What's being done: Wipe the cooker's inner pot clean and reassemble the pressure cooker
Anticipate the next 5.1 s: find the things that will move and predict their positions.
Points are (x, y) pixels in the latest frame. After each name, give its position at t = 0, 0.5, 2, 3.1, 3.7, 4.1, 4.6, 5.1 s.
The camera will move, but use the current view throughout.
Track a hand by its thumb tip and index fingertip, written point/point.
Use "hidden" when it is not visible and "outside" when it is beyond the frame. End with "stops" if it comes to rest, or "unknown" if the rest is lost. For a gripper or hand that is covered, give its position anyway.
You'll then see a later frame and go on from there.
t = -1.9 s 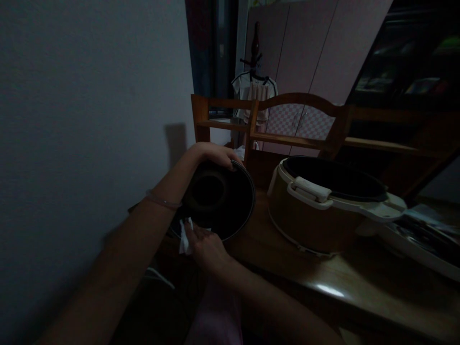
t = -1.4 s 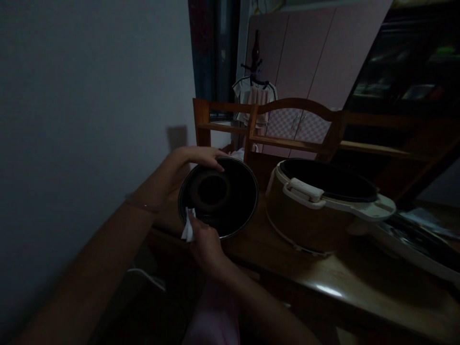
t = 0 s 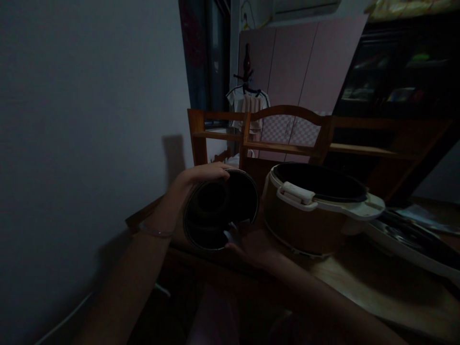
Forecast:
black inner pot: (220, 208) (216, 208) (227, 209) (225, 206) (226, 204) (225, 204) (227, 205) (229, 203)
white tissue: (232, 233) (248, 205) (234, 230) (237, 228) (213, 237) (219, 235) (237, 229) (237, 229)
left hand: (229, 181)/(244, 177) (225, 180)/(242, 175) (241, 182)/(258, 181) (239, 179)/(253, 179) (240, 178)/(253, 178) (236, 178)/(249, 177) (239, 177)/(250, 178) (243, 178)/(255, 177)
right hand: (228, 244)/(231, 226) (253, 213)/(244, 203) (233, 244)/(225, 230) (240, 243)/(233, 227) (220, 248)/(211, 236) (226, 251)/(215, 235) (243, 243)/(233, 226) (243, 244)/(232, 228)

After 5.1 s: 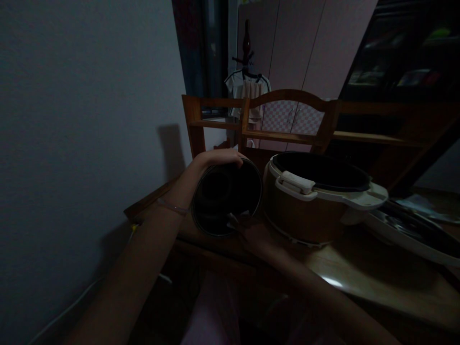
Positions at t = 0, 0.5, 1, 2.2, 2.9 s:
black inner pot: (226, 194) (226, 193) (220, 193) (201, 188) (175, 190)
white tissue: (234, 219) (220, 227) (216, 226) hidden (211, 212)
left hand: (240, 167)/(253, 166) (241, 166)/(252, 167) (227, 164)/(237, 164) (194, 162)/(207, 154) (146, 177)/(159, 162)
right hand: (241, 234)/(229, 219) (225, 242)/(216, 227) (221, 238)/(212, 230) unknown

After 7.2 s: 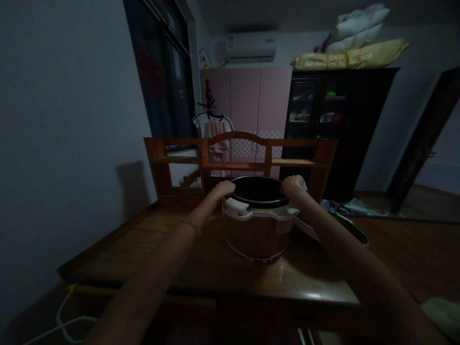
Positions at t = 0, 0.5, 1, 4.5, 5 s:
black inner pot: (259, 192) (259, 191) (259, 191) (258, 192) (251, 196)
white tissue: (303, 184) (305, 185) (305, 186) (304, 207) (298, 225)
brown and cream pressure cooker body: (259, 224) (259, 224) (259, 224) (257, 225) (250, 232)
right hand: (286, 189)/(287, 188) (287, 188)/(288, 188) (288, 186)/(288, 187) (295, 186)/(294, 200) (289, 194)/(290, 214)

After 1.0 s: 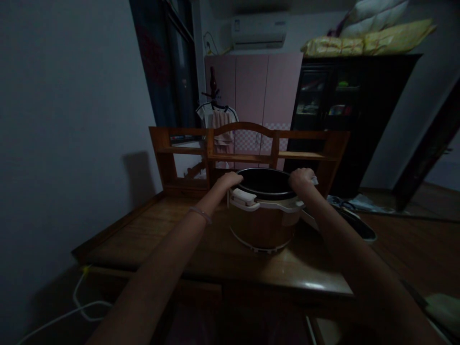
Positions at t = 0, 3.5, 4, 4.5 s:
black inner pot: (265, 184) (266, 184) (259, 187) (249, 188)
white tissue: (313, 179) (312, 201) (307, 218) (282, 237)
brown and cream pressure cooker body: (264, 217) (264, 216) (257, 223) (247, 224)
left hand: (243, 180)/(237, 181) (235, 198)/(245, 198) (212, 190)/(221, 190) (210, 181)/(212, 185)
right hand: (296, 179)/(296, 180) (304, 179)/(302, 193) (298, 187)/(298, 206) (280, 202)/(277, 223)

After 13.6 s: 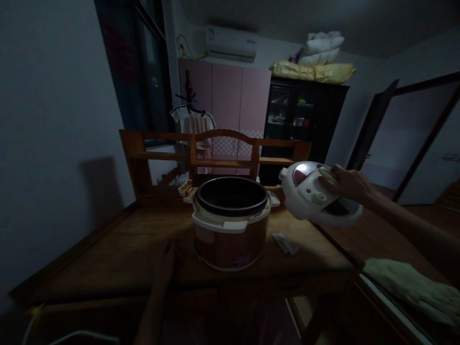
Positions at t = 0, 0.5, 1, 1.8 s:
cream pressure cooker lid: (318, 195) (284, 191) (243, 186) (235, 192)

